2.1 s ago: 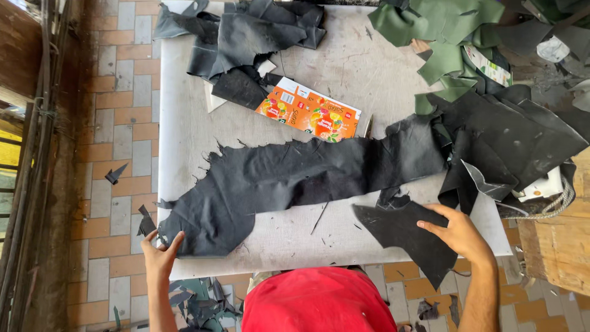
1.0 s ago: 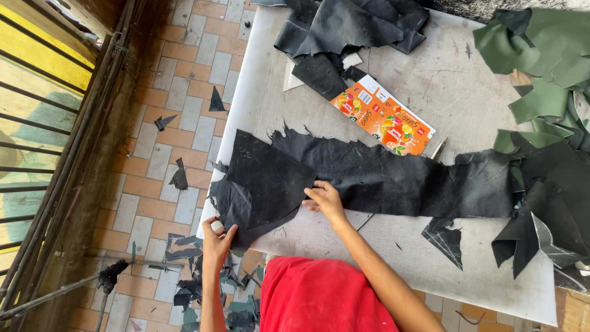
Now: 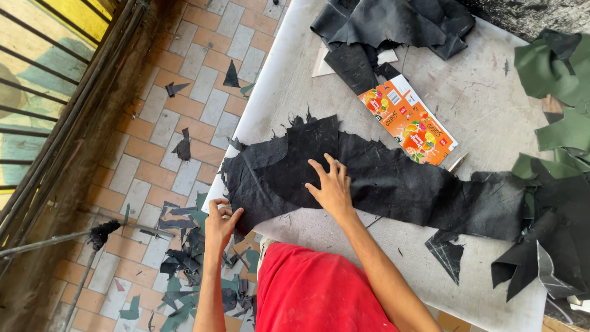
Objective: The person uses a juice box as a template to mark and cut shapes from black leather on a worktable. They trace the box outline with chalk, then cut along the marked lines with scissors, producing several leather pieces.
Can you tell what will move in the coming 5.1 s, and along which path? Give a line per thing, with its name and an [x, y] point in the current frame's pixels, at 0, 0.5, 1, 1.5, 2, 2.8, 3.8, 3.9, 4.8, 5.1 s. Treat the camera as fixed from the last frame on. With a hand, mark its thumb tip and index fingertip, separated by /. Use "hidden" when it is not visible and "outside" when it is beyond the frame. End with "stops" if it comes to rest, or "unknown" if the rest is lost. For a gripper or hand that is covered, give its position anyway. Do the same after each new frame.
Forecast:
black leather template piece: [300, 161] [278, 175] [268, 182] [267, 181] [270, 170] [293, 167] [297, 167] [298, 167] [297, 174] [302, 169]
left hand: [241, 209]/[225, 203] [246, 212]/[224, 198] [248, 211]/[239, 194] [249, 213]/[241, 194] [282, 190]/[260, 167] [279, 188]/[288, 169] [283, 190]/[290, 174] [283, 190]/[291, 173] [254, 194]/[249, 180] [285, 200]/[286, 182]
right hand: [308, 187]/[312, 160] [306, 187]/[306, 163] [306, 190]/[307, 165] [306, 187]/[309, 167] [300, 207]/[301, 184] [320, 197]/[320, 177] [330, 199]/[327, 181] [331, 199]/[328, 182] [385, 207]/[384, 195] [401, 236]/[403, 226]

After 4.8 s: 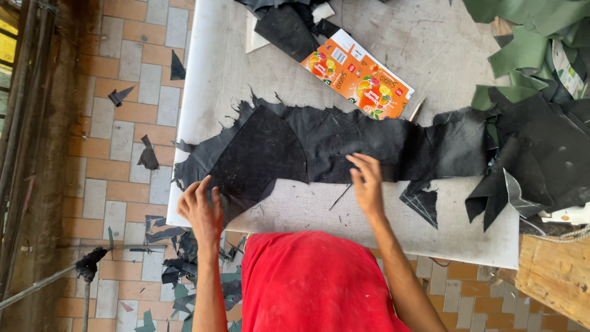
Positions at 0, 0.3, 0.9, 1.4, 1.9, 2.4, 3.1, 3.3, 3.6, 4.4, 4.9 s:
left hand: [217, 190]/[207, 177] [250, 188]/[247, 170] [288, 174]/[279, 149] [268, 165]/[271, 147] [270, 163]/[272, 145] [254, 166]/[254, 147] [288, 160]/[291, 139] [286, 162]/[287, 142] [280, 161]/[280, 143] [283, 157]/[284, 136] [293, 162]/[289, 139]
right hand: [352, 170]/[349, 158] [375, 194]/[374, 184] [382, 216]/[381, 209] [350, 201]/[348, 191] [311, 187]/[301, 173] [311, 187]/[301, 171] [313, 190]/[307, 173] [400, 171]/[406, 165] [468, 161]/[470, 170] [474, 166]/[484, 157] [482, 176]/[495, 177]

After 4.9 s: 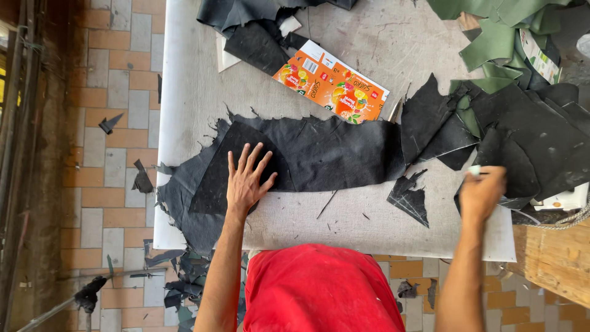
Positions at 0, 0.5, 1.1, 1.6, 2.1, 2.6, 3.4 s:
small white chalk: [475, 171] [307, 172] [298, 165] [307, 188] [305, 185] [299, 168] [275, 139]
left hand: [276, 174]/[270, 152] [279, 181]/[279, 166] [287, 183]/[289, 164] [287, 184]/[288, 165] stops
right hand: [467, 170]/[480, 169] [305, 176]/[307, 167] [296, 168]/[298, 160] [306, 192]/[309, 185] [305, 188]/[307, 180] [299, 171]/[301, 163] [276, 141]/[275, 134]

